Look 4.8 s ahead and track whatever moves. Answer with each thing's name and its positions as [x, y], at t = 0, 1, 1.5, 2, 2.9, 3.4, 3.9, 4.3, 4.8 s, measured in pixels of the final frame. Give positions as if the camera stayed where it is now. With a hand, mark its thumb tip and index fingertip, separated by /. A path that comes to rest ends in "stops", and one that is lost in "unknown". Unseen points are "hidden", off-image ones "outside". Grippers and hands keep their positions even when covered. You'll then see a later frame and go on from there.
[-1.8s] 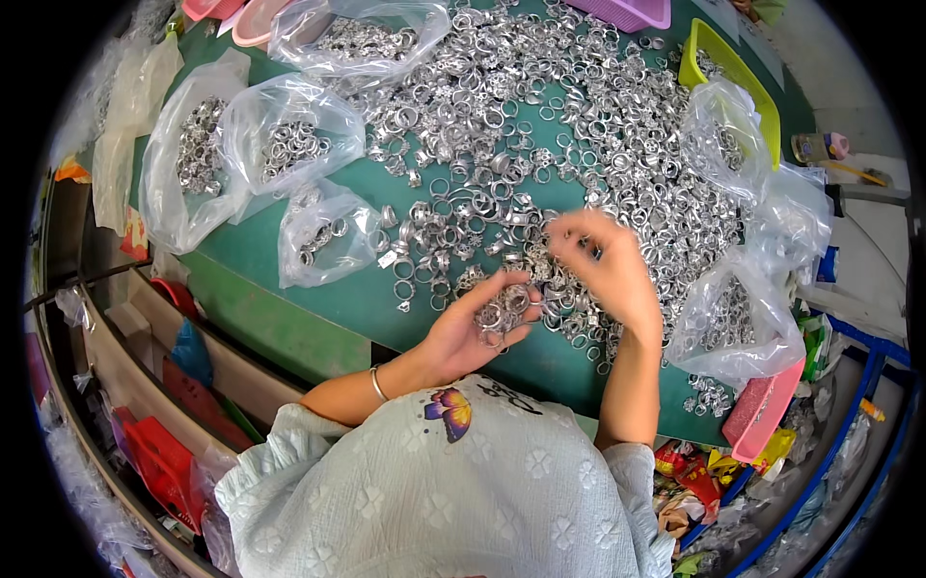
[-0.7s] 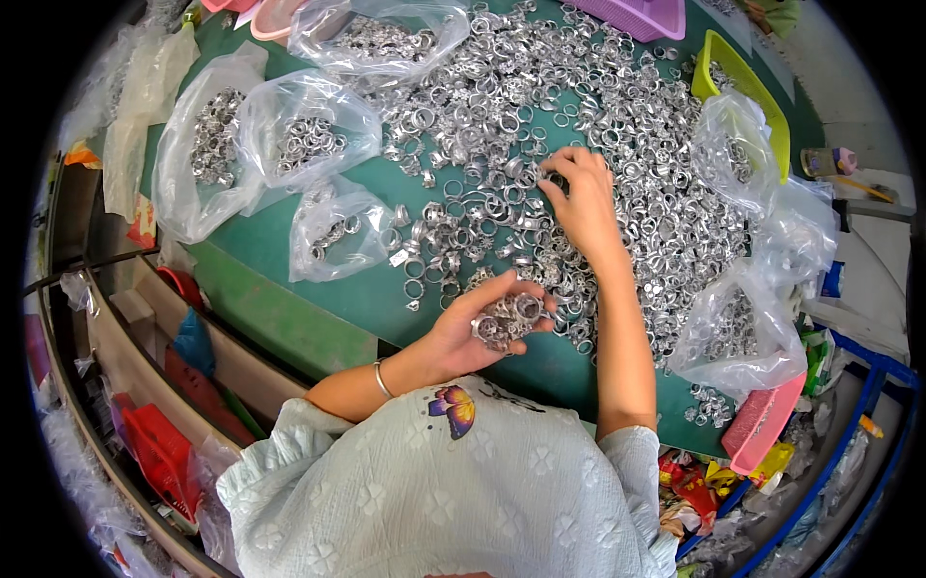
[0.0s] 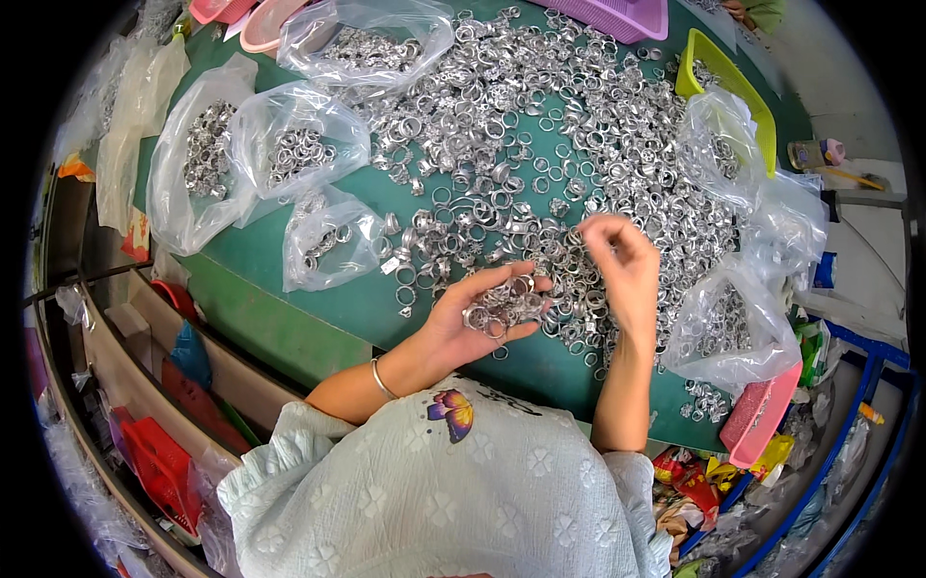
handful of silver rings: [505, 305] [486, 320] [501, 358] [507, 358] [502, 348] [505, 350] [501, 345] [510, 349] [507, 350]
silver ring: hidden hidden hidden [642, 269] [811, 265] hidden hidden hidden hidden
silver ring: hidden hidden hidden hidden hidden hidden [683, 197] [777, 251] hidden
left hand: [495, 266]/[531, 266] [484, 278]/[508, 284] [511, 326]/[530, 340] [521, 333]/[538, 340] [512, 324]/[527, 334] [514, 325]/[529, 335] [510, 319]/[527, 328] [522, 324]/[535, 332] [515, 326]/[530, 336]
right hand: [586, 239]/[584, 231] [545, 306]/[549, 280] [608, 303]/[618, 292] [636, 267]/[644, 270] [810, 271]/[814, 270] [754, 204]/[758, 207] [680, 198]/[688, 199] [776, 261]/[780, 265] [640, 244]/[668, 221]

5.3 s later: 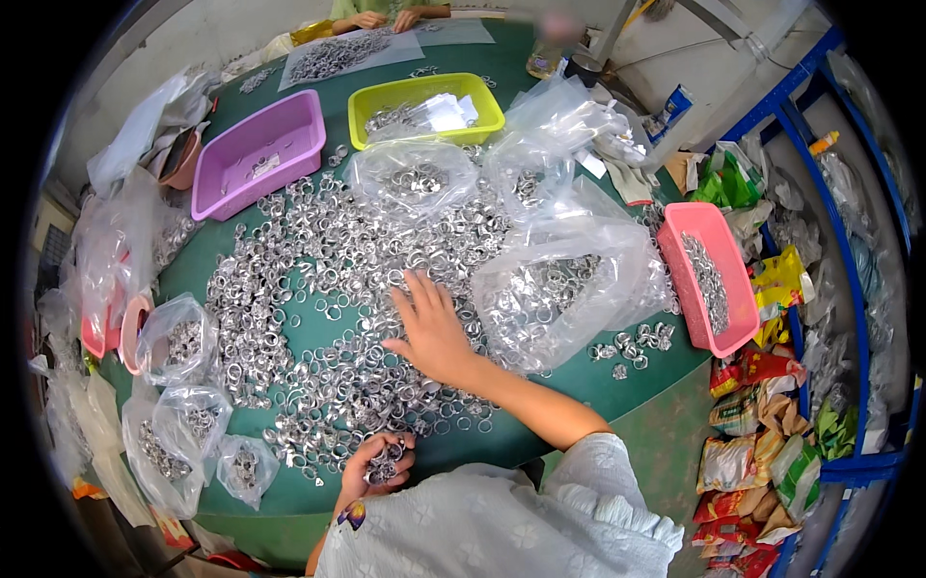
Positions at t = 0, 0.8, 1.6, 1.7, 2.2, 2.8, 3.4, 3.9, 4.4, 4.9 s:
handful of silver rings: [385, 461] [402, 476] [404, 497] [404, 499] [407, 497] [415, 489] [426, 485] [434, 494] [425, 489] [414, 489]
left hand: [377, 442]/[392, 441] [396, 456]/[413, 455] [401, 476]/[420, 480] [403, 477]/[421, 481] [402, 476]/[423, 478] [408, 466]/[422, 468] [420, 464]/[434, 462] [431, 470]/[448, 470] [423, 465]/[442, 466] [412, 465]/[431, 464]
right hand: [385, 342]/[397, 292] [390, 392]/[389, 348] [417, 380]/[404, 371] [479, 314]/[468, 303] [481, 327]/[473, 322] [464, 316]/[464, 309] [440, 348]/[448, 343] [485, 302]/[479, 307] [459, 304]/[457, 300] [453, 304]/[447, 293]

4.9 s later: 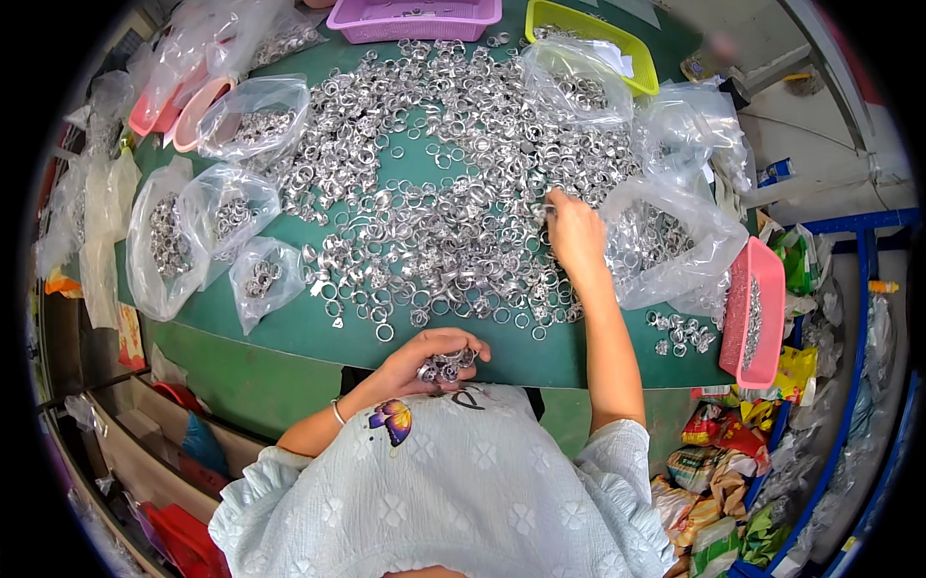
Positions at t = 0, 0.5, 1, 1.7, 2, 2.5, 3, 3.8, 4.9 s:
handful of silver rings: [447, 366] [460, 313] [473, 287] [478, 275] [485, 276] [484, 274] [478, 278] [497, 296] [462, 351]
wide silver ring: [550, 205] [537, 251] [509, 272] [522, 261] [518, 269] [519, 281] [513, 269] [634, 324] hidden
left hand: [459, 339]/[477, 346] [469, 284]/[486, 278] [501, 276]/[505, 267] [503, 286]/[500, 254] [502, 285]/[496, 254] [498, 282]/[497, 256] [496, 284]/[487, 260] [527, 305]/[530, 298] [476, 316]/[499, 328]
right hand: [553, 213]/[553, 200] [532, 248]/[543, 243] [524, 275]/[518, 264] [532, 256]/[535, 248] [521, 264]/[520, 256] [523, 266]/[518, 262] [517, 269]/[514, 263] [645, 332]/[644, 328] [544, 312]/[547, 288]

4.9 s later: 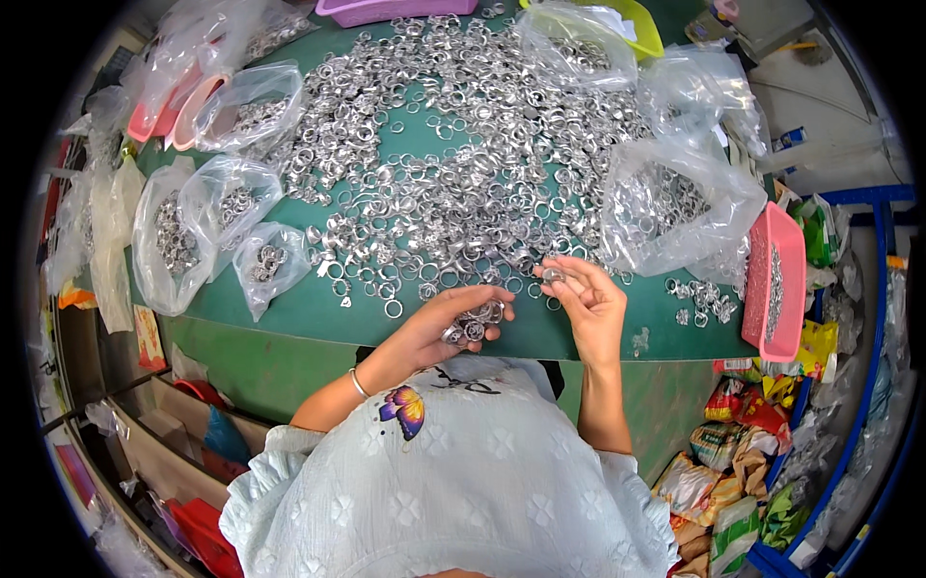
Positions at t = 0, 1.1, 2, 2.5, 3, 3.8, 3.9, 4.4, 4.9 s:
handful of silver rings: [473, 324] [457, 322] [464, 338] stops
silver ring: [551, 275] [624, 62] hidden hidden hidden hidden hidden hidden hidden
silver ring: hidden hidden hidden hidden hidden [482, 189] [480, 189] [545, 172] [577, 113]
left hand: [486, 287]/[510, 299] [469, 290]/[492, 300] [484, 312]/[499, 319] [479, 315]/[499, 321] [479, 316]/[500, 318] [486, 317]/[504, 318] [484, 317]/[503, 319] [485, 319]/[505, 321] [479, 313]/[500, 315]
right hand: [557, 280]/[558, 255] [627, 63]/[627, 53] [503, 185]/[505, 158] [511, 252]/[507, 234] [481, 177]/[479, 170] [495, 193]/[484, 178] [489, 190]/[481, 182] [556, 156]/[536, 147] [582, 109]/[566, 96]

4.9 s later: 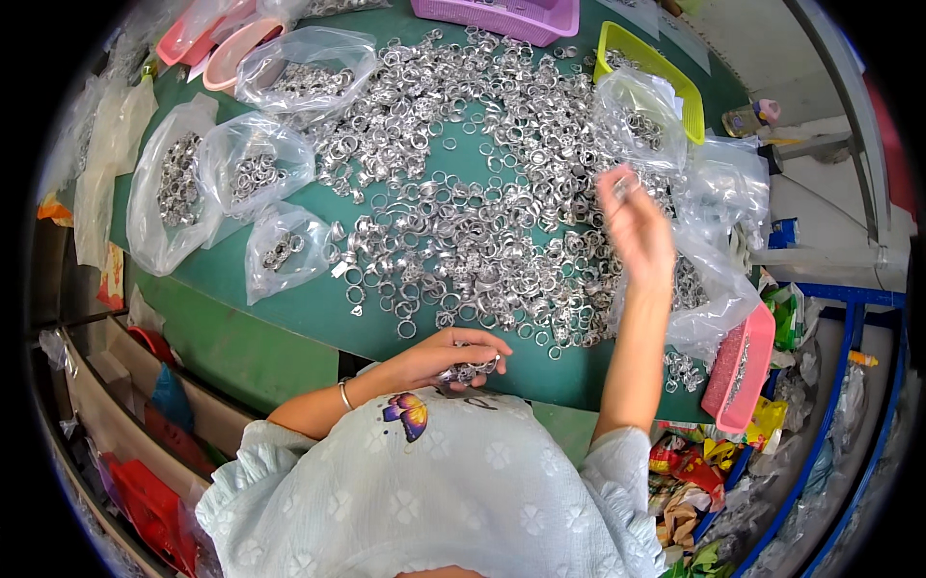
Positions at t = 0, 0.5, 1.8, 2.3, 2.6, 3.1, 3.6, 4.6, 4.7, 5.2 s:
handful of silver rings: [470, 370] [468, 368] [465, 360] [469, 312] [473, 319] [467, 315] [466, 302] [464, 329] [464, 333] [463, 346]
flat-faced silver ring: hidden hidden [536, 217] [515, 271] [522, 294] [524, 282] [516, 295] [507, 308] [507, 310] [506, 323]
left hand: [494, 352]/[509, 356] [493, 349]/[509, 354] [488, 339]/[504, 339] [497, 284]/[502, 285] [502, 289]/[509, 287] [494, 277]/[503, 289] [502, 299]/[510, 282] [494, 299]/[505, 321] [496, 301]/[504, 324] [491, 313]/[505, 339]
right hand: [631, 186]/[618, 165] [554, 226]/[554, 207] [547, 218]/[541, 219] [525, 273]/[527, 270] [526, 287]/[533, 289] [530, 292]/[527, 281] [532, 292]/[523, 299] [521, 306]/[514, 298] [519, 310]/[512, 299] [518, 325]/[504, 317]

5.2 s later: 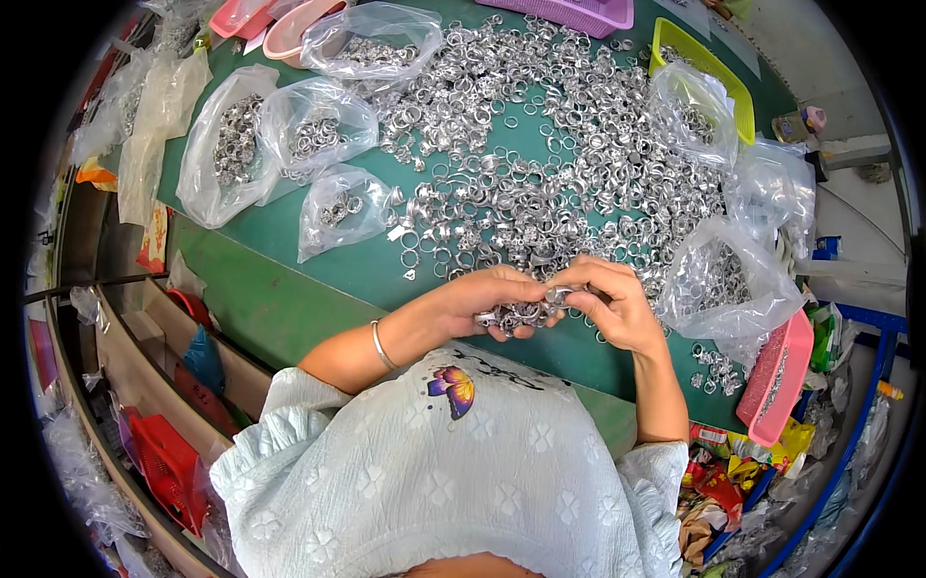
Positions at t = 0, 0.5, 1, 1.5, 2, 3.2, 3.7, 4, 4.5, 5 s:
handful of silver rings: [514, 315] [526, 306] [523, 311] [517, 316] [508, 308] [507, 316] [509, 309] [512, 309] [531, 323] [548, 276]
flat-faced silver ring: [558, 295] [618, 255] hidden hidden hidden hidden hidden hidden hidden hidden
silver flower ring: hidden [554, 277] [560, 277] [605, 281] [781, 223] hidden hidden hidden hidden hidden
chunky silver ring: hidden hidden hidden hidden hidden [588, 204] [624, 227] [629, 236] [640, 234] [594, 260]
left hand: [545, 283]/[556, 313] [541, 276]/[564, 294] [544, 269]/[560, 288] [540, 283]/[555, 302] [524, 275]/[540, 293] [528, 289]/[542, 302] [527, 284]/[541, 290] [528, 286]/[541, 289] [549, 300]/[562, 300] [574, 268]/[575, 254]
right hand: [570, 297]/[557, 287] [604, 260]/[593, 247] [553, 292]/[553, 261] [614, 284]/[600, 281] [775, 211]/[785, 208] [579, 215]/[599, 198] [610, 232]/[616, 214] [620, 228]/[617, 220] [657, 234]/[637, 225] [596, 276]/[603, 246]

